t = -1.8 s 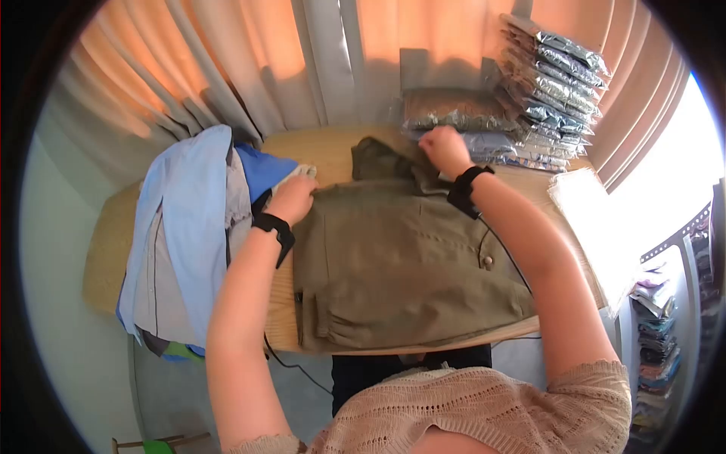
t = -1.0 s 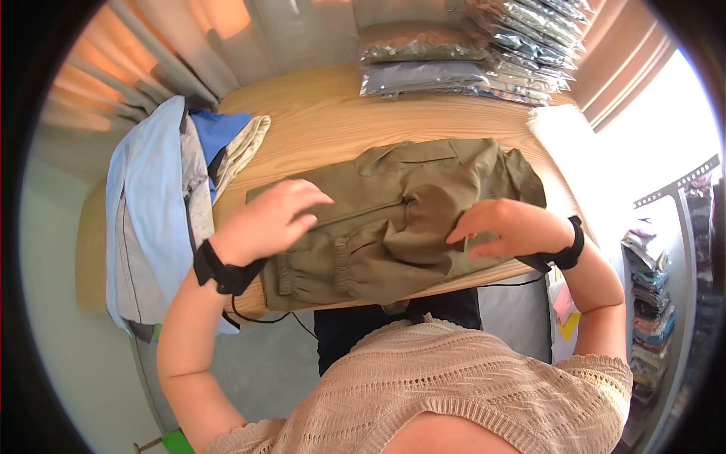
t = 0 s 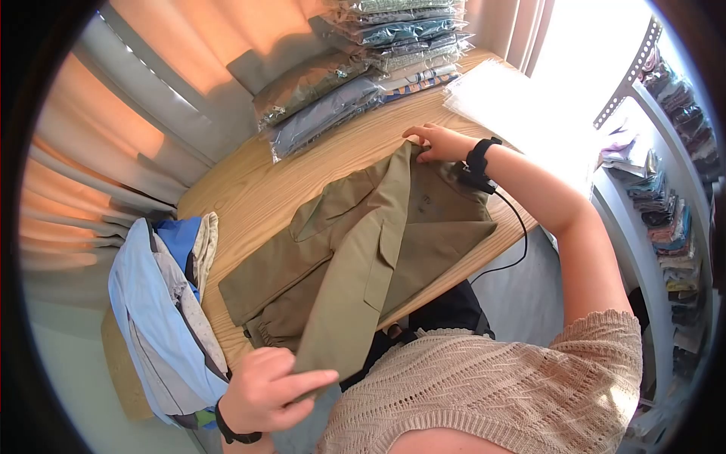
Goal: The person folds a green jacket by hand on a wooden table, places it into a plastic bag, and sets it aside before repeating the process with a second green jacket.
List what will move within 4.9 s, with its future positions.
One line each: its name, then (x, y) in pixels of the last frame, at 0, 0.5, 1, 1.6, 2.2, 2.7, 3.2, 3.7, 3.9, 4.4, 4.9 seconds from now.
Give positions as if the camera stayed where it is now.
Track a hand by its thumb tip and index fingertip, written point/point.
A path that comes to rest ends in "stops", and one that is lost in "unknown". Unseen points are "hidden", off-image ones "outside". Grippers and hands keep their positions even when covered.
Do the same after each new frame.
olive green jacket: (357, 244) (359, 245) (359, 241) (355, 258) (346, 265) (348, 265) (341, 290) (338, 285) (347, 271) (355, 254) (342, 258)
left hand: (306, 393)/(333, 373) (323, 419)/(346, 422) (337, 411)/(363, 404) (322, 411)/(334, 404) (338, 375)/(349, 358) (333, 354)/(344, 345) (338, 401)/(341, 380) (368, 397)/(357, 380) (350, 388)/(332, 370) (238, 295)/(238, 286) (238, 293)/(228, 300)
right hand: (421, 162)/(405, 136) (417, 154)/(412, 142) (424, 148)/(415, 146) (421, 147)/(424, 148) (416, 145)/(421, 147) (437, 156)/(419, 144) (407, 305)/(362, 300) (433, 227)/(400, 203) (437, 170)/(409, 154) (416, 155)/(410, 146) (406, 147)/(409, 151)

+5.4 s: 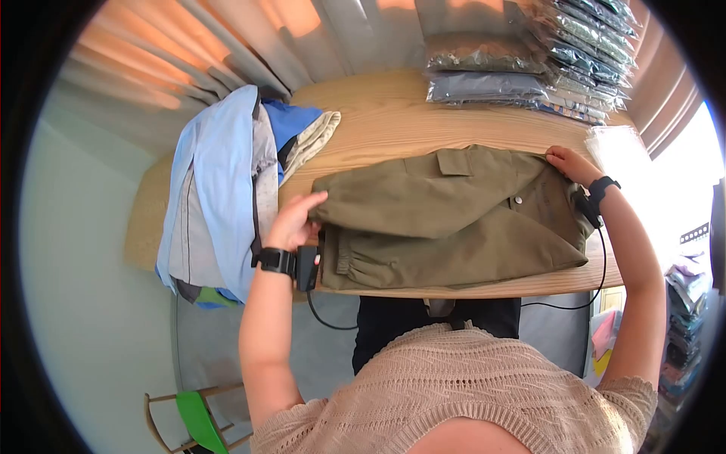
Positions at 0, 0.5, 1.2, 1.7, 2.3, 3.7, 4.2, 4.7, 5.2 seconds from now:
olive green jacket: (451, 219) (452, 221) (450, 225) (477, 226) (503, 222) (506, 226) (507, 231) (538, 221) (522, 223)
left hand: (324, 193)/(325, 195) (334, 207)/(324, 228) (332, 224)/(341, 221) (384, 202)/(384, 180) (465, 266)/(461, 216) (467, 283)/(476, 236) (436, 233)/(438, 224) (542, 191)/(542, 190) (526, 240)/(529, 199)
right hand: (548, 158)/(548, 163) (521, 189)/(520, 158) (424, 263)/(431, 224) (420, 283)/(422, 242) (498, 217)/(460, 214) (520, 244)/(524, 228) (493, 263)/(497, 231) (540, 239)/(520, 228) (531, 255)/(517, 242)

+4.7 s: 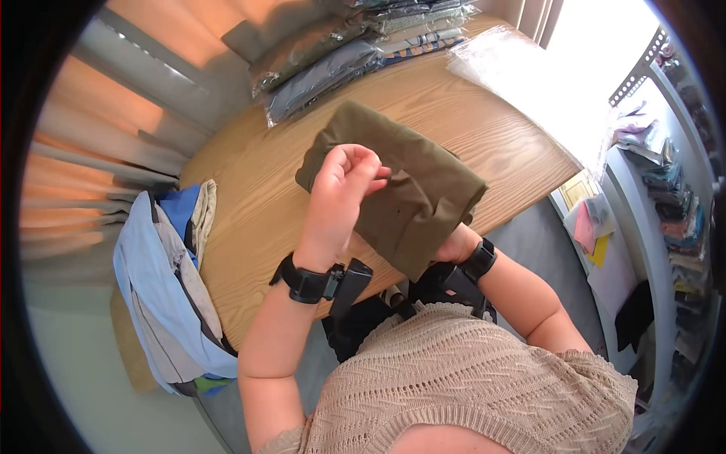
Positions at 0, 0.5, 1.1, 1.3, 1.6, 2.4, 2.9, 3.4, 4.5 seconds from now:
olive green jacket: (395, 187) (390, 194) (395, 206) (391, 205) (387, 201) (379, 200) (380, 205) (326, 195) (343, 208)
left hand: (367, 162)/(376, 158) (403, 208)/(389, 165) (397, 213)/(394, 176) (400, 213)/(388, 176) (400, 211)/(379, 175) (355, 196)/(353, 169) (335, 170)/(338, 164) (278, 238)/(286, 230) (339, 247)/(342, 220)
right hand: (416, 200)/(390, 201) (413, 222)/(397, 215) (400, 274)/(389, 258) (402, 265)/(390, 259) (402, 279)/(401, 263) (425, 226)/(412, 206) (425, 193)/(430, 154) (429, 165)/(405, 153) (369, 265)/(360, 235)

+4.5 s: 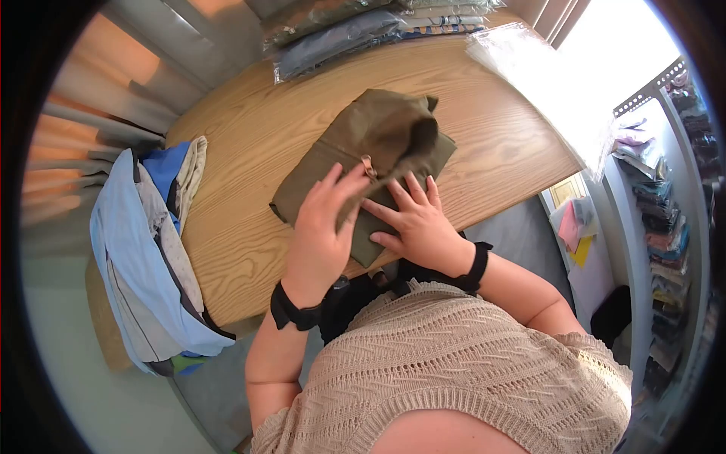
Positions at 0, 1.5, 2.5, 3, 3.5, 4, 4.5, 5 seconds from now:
olive green jacket: (363, 170) (363, 193) (374, 193) (382, 173) (382, 173) (382, 173) (382, 173) (374, 168)
clear plastic bag: hidden hidden hidden hidden (558, 86) (408, 70) (301, 187) (301, 202)
left hand: (357, 211)/(364, 181) (357, 272)/(373, 237) (360, 241)/(369, 173) (369, 269)/(365, 210) (330, 268)/(316, 218) (340, 248)/(335, 185) (240, 256)/(229, 231) (250, 262)/(239, 239)
right hand: (379, 235)/(373, 203) (443, 196)/(422, 194) (404, 185)/(389, 180) (554, 134)/(557, 126) (563, 124)/(565, 127) (380, 205)/(379, 194) (445, 163)/(445, 138) (412, 163)/(407, 167)

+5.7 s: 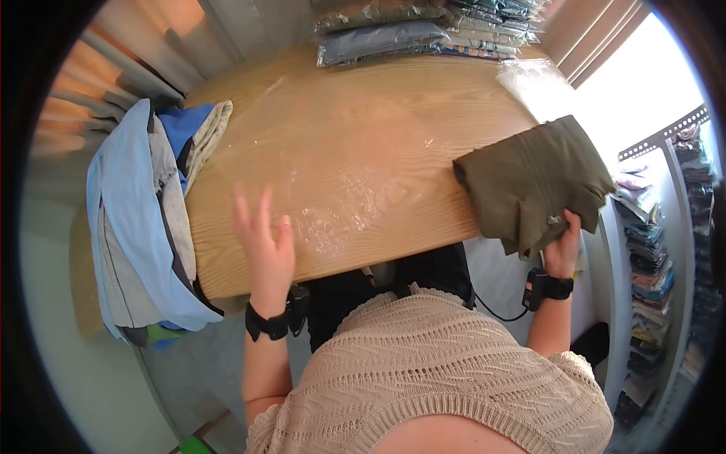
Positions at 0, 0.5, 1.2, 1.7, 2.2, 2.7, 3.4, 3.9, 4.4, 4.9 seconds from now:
olive green jacket: (535, 182) (495, 207) (483, 219) (452, 238) (416, 199) (402, 183) (378, 177) (340, 182) (335, 183) (302, 172)
clear plastic bag: (327, 165) (324, 153) (324, 161) (325, 160) (319, 151) (289, 164) (277, 164) (267, 172) (278, 171) (259, 170)
left hand: (270, 216)/(250, 186) (370, 260)/(365, 226) (375, 239)/(369, 217) (343, 231)/(347, 196) (341, 238)/(344, 196) (338, 242)/(350, 196) (321, 234)/(312, 196) (379, 304)/(391, 293) (416, 242)/(382, 214) (397, 237)/(355, 202)
right hand: (563, 210)/(558, 196) (542, 226)/(527, 203) (531, 229)/(511, 210) (503, 226)/(476, 219) (457, 182)/(432, 185) (438, 179)/(414, 182) (408, 194)/(393, 192) (374, 203)/(359, 200) (394, 168)/(385, 186) (346, 166)/(343, 166)

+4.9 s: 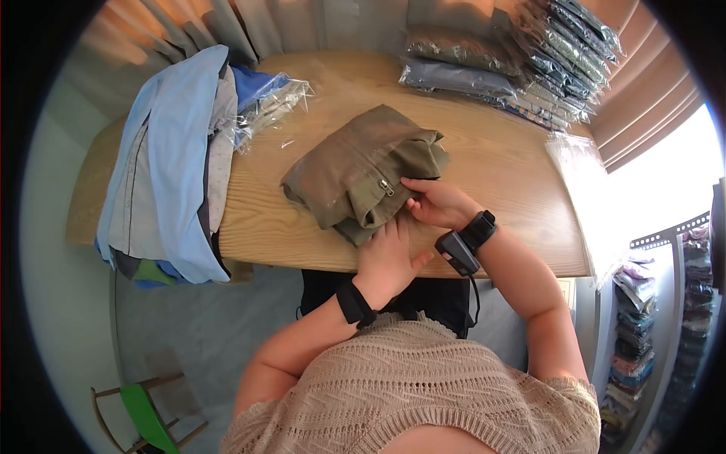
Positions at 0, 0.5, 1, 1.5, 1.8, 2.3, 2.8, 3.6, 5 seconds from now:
olive green jacket: (363, 170) (384, 186) (363, 156) (355, 143) (345, 131) (341, 135) (346, 143) (408, 173) (393, 195)
clear plastic bag: (323, 153) (361, 163) (365, 162) (367, 185) (360, 183) (356, 187) (362, 197) (405, 228) (393, 196)
left hand: (429, 257)/(400, 214) (410, 285)/(403, 237) (409, 279)/(397, 232) (376, 291)/(383, 250) (372, 288)/(380, 252) (292, 305)/(282, 310) (290, 164)/(287, 189) (316, 242)/(338, 221) (305, 222)/(309, 243)
right hand: (402, 180)/(398, 179) (417, 203)/(407, 206) (388, 178)/(381, 179) (375, 166)/(365, 173) (365, 147)/(356, 152) (427, 328)/(414, 327) (404, 148)/(417, 155) (485, 241)/(473, 213) (397, 229)/(397, 200)

